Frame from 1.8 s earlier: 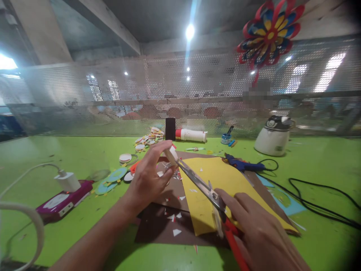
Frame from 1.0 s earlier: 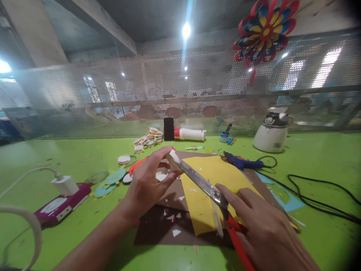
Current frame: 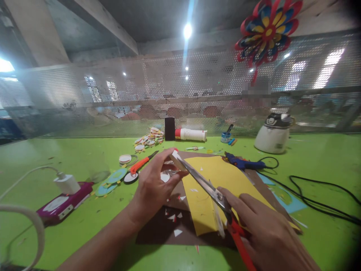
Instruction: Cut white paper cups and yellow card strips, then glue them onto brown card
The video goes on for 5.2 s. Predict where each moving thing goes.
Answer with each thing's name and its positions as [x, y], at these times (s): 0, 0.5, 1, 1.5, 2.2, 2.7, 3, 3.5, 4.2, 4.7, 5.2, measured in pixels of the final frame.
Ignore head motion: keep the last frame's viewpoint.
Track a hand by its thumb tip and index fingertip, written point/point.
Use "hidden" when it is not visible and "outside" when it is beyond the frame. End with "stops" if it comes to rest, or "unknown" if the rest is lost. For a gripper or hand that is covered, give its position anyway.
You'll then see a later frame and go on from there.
right hand: [240, 218]/[218, 188] [237, 219]/[217, 191] [237, 220]/[217, 193] [236, 221]/[216, 193] [233, 222]/[214, 199] [233, 219]/[216, 197] [232, 220]/[216, 195] [232, 223]/[214, 203] [233, 216]/[218, 201] [232, 218]/[216, 200] [226, 218]/[212, 203]

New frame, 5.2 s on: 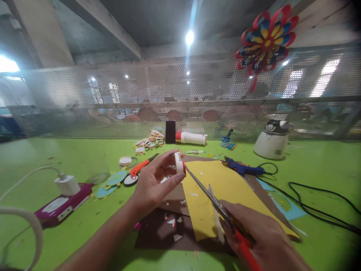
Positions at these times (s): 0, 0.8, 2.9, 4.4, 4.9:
white paper cup base with red trim: [180, 163] [174, 167] [159, 156] stops
left hand: [183, 176]/[182, 153] [176, 177]/[181, 153] [151, 146]/[168, 151] [148, 143]/[161, 152] [149, 146]/[161, 153]

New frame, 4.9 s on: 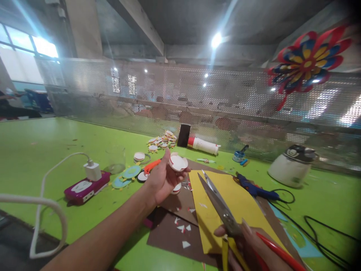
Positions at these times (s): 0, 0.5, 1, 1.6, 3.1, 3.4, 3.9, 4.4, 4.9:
large scissors with red and yellow handles: hidden [229, 223] [231, 222] [239, 212] [278, 236] stops
white paper cup base with red trim: [178, 162] [182, 164] [180, 162] [178, 162] [191, 176] [194, 180] [201, 190] [203, 197] [206, 201]
left hand: [170, 151]/[182, 160] [176, 152]/[183, 159] [174, 152]/[185, 156] [173, 151]/[181, 156] [186, 165]/[196, 173] [189, 169]/[202, 178] [197, 176]/[213, 181] [198, 180]/[209, 178] [207, 206]/[215, 186]

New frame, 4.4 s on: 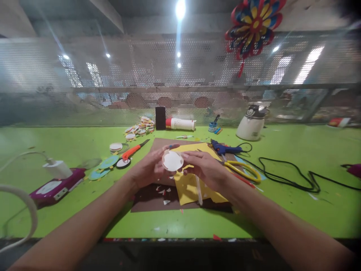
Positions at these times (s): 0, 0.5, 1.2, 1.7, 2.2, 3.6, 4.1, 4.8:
white paper cup base with red trim: [173, 161] [174, 162] [141, 138] [142, 138] [144, 139] [172, 163] [177, 160] [184, 162]
left hand: [167, 149]/[178, 146] [172, 165]/[181, 149] [136, 133]/[140, 133] [137, 132]/[140, 132] [140, 132]/[144, 134] [172, 155]/[176, 143] [170, 151]/[180, 149] [156, 136]/[155, 137]
right hand: [180, 156]/[174, 157] [184, 159]/[180, 153] [186, 158]/[182, 158] [188, 157]/[183, 151] [186, 162]/[174, 158] [169, 176]/[165, 154] [172, 169]/[174, 145] [183, 167]/[181, 149]

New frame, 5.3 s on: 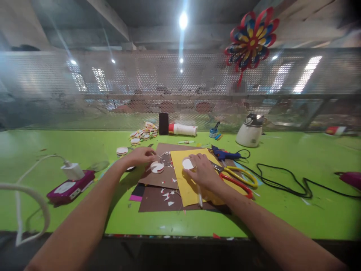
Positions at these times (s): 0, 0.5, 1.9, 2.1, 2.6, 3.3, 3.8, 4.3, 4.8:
white paper cup base with red trim: [188, 164] [184, 170] [181, 163] [180, 163] [182, 161] [180, 165] [181, 160] [181, 165] [180, 164]
left hand: [156, 157]/[156, 156] [154, 166]/[152, 168] [181, 167]/[181, 166] [180, 165]/[178, 167] [174, 153]/[174, 155] [177, 158]/[178, 158] [162, 152]/[165, 152] [163, 153]/[164, 154] [152, 145]/[154, 142]
right hand: [186, 169]/[189, 160] [181, 175]/[182, 160] [187, 154]/[179, 167] [183, 160]/[180, 162] [183, 163]/[181, 161] [184, 164]/[182, 159] [188, 169]/[182, 165] [192, 163]/[189, 159] [178, 167]/[180, 160]

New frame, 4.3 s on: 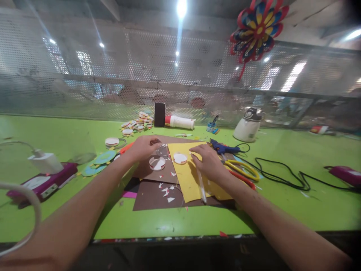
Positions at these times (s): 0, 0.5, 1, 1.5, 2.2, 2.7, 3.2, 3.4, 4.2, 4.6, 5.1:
white paper cup base with red trim: [180, 158] [179, 157] [175, 144] [157, 144] [153, 151] stops
left hand: [161, 144]/[161, 146] [148, 134]/[150, 132] [139, 128]/[140, 124] [134, 126]/[135, 120] [136, 128]/[139, 126] [136, 128]/[137, 120] [135, 130]/[137, 123] [137, 131]/[140, 128] [140, 146]/[145, 141] [120, 146]/[124, 143] [116, 148]/[120, 146]
right hand: [192, 155]/[188, 152] [177, 160]/[179, 153] [172, 147]/[171, 140] [153, 146]/[152, 140] [206, 133]/[208, 135] [266, 155]/[266, 152] [244, 167]/[245, 160] [243, 169]/[244, 162] [244, 170]/[245, 162] [240, 170]/[241, 162] [241, 169]/[242, 162]

